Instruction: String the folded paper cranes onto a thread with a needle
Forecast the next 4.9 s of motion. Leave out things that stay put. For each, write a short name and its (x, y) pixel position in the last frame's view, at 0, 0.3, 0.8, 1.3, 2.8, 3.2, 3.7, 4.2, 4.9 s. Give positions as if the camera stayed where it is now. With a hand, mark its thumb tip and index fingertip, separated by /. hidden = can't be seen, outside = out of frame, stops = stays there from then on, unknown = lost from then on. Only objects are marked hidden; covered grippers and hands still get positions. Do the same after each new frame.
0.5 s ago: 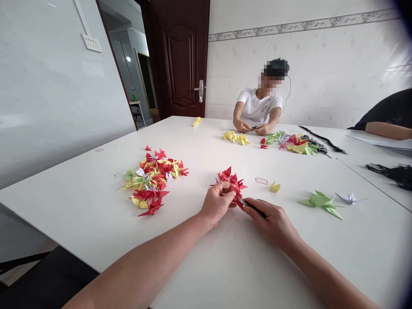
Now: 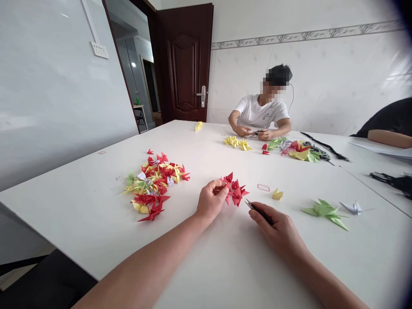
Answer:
red paper crane: (185, 176) (185, 176) (183, 173) (227, 185) (241, 203) (241, 205) (237, 199) (234, 198) (232, 209)
left hand: (229, 187)/(228, 185) (225, 184)/(225, 182) (187, 182)/(191, 182) (226, 186)/(230, 185) (238, 205)/(253, 192) (238, 206)/(252, 193) (239, 203)/(246, 190) (236, 202)/(241, 193) (195, 187)/(192, 179)

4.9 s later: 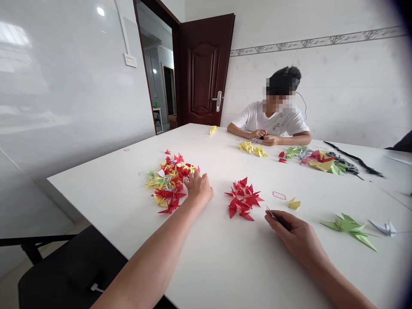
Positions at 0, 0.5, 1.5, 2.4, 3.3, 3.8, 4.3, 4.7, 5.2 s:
black thread snips: (280, 221) (280, 220) (279, 220) (284, 220) (289, 218) (280, 218) (278, 219) (282, 219) (281, 221)
yellow paper crane: hidden (215, 185) (217, 184) (263, 220) (267, 215) (256, 204) (257, 207) (254, 200) (256, 203)
left hand: (210, 187)/(207, 180) (208, 185)/(216, 175) (216, 186)/(222, 179) (261, 219)/(272, 216) (264, 223)/(272, 202) (255, 208)/(263, 199) (256, 210)/(265, 205) (254, 206)/(259, 195) (254, 206)/(262, 202)
right hand: (267, 217)/(266, 216) (267, 216)/(266, 217) (267, 216)/(266, 217) (268, 214)/(270, 227) (272, 210)/(268, 217) (270, 215)/(264, 212) (270, 215)/(264, 214) (273, 214)/(264, 211) (273, 215)/(262, 215)

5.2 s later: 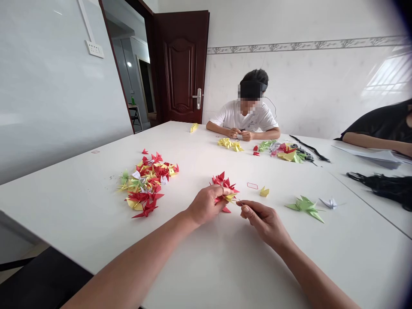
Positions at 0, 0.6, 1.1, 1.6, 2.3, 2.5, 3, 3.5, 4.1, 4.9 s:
black thread snips: (251, 210) (251, 210) (250, 210) (255, 211) (255, 209) (268, 202) (281, 199) (274, 201) (274, 202) (266, 206)
yellow paper crane: (229, 197) (230, 200) (231, 200) (231, 199) (235, 205) (249, 198) (265, 199) (263, 195) (262, 194) hidden
yellow paper crane: hidden hidden hidden hidden hidden hidden hidden hidden (173, 172) (247, 203)
left hand: (228, 200)/(235, 195) (228, 202)/(236, 198) (229, 203)/(236, 198) (233, 204)/(238, 196) (235, 211)/(241, 205) (231, 210)/(234, 197) (222, 203)/(227, 195) (186, 181)/(188, 175) (189, 179)/(189, 174) (235, 209)/(243, 213)
right hand: (243, 207)/(236, 207) (241, 208)/(235, 209) (240, 209)/(235, 210) (240, 209)/(238, 200) (239, 206)/(238, 208) (251, 197)/(253, 202) (266, 196)/(269, 196) (261, 199)/(264, 199) (261, 199)/(263, 197) (251, 200)/(251, 211)

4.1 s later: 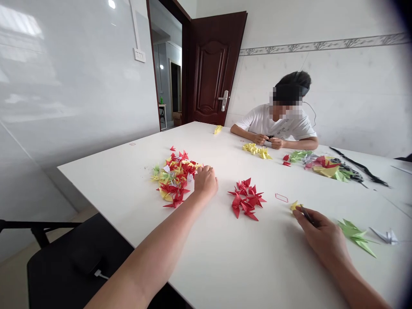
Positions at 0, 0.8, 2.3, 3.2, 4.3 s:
black thread snips: (309, 217) (302, 220) (278, 219) (305, 215) (319, 217)
yellow paper crane: (295, 207) hidden (303, 213) stops
yellow paper crane: (200, 169) (280, 212) (265, 204) (285, 210) (301, 216)
left hand: (215, 178)/(215, 173) (266, 216)/(275, 222) (256, 207)/(261, 212) (256, 204)/(261, 203) (207, 174)/(206, 168)
right hand: (294, 211)/(295, 210) (285, 210)/(283, 222) (268, 218)/(262, 213) (288, 210)/(288, 210) (305, 212)/(306, 214)

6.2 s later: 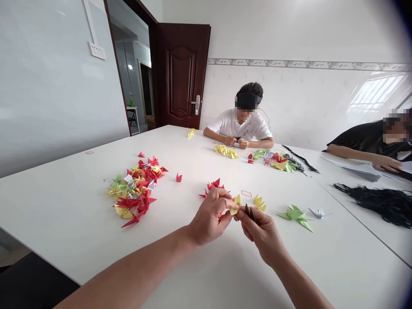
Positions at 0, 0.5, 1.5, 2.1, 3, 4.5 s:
yellow paper crane: (235, 206) (224, 200) (229, 210) (226, 204) (234, 213) (228, 213)
red paper crane: (179, 178) (179, 178) (179, 178) (179, 178) hidden (218, 199)
left hand: (231, 211)/(238, 210) (224, 204)/(227, 186) (229, 214)/(239, 198) (228, 209)/(232, 197) (191, 181)/(196, 175) (220, 204)/(227, 185)
right hand: (238, 212)/(237, 222) (237, 216)/(231, 211) (232, 219)/(231, 218) (234, 216)/(233, 206) (235, 216)/(236, 217) (233, 214)/(234, 207)

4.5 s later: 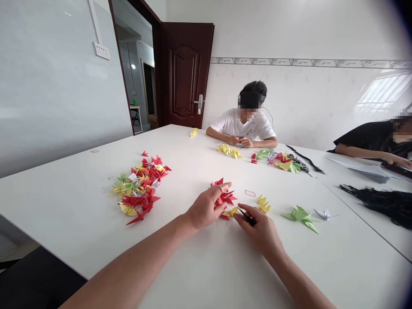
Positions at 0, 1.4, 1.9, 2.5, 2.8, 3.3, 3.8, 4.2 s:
black thread snips: (248, 217) (268, 207) (246, 219) (244, 219) (262, 210) (253, 217) stops
yellow paper crane: (232, 212) (259, 204) hidden hidden hidden hidden hidden hidden
red paper crane: (223, 197) (222, 201) (230, 204) (230, 207) (214, 188) (202, 194) stops
left hand: (224, 202)/(232, 184) (228, 206)/(234, 191) (232, 209)/(240, 193) (232, 211)/(243, 196) (217, 192)/(220, 179) (205, 190)/(203, 180) (174, 182)/(170, 177) (175, 176)/(174, 171)
right hand: (237, 213)/(238, 206) (256, 203)/(260, 198) (235, 216)/(233, 212) (234, 217)/(231, 216) (250, 207)/(250, 205) (242, 217)/(246, 214) stops

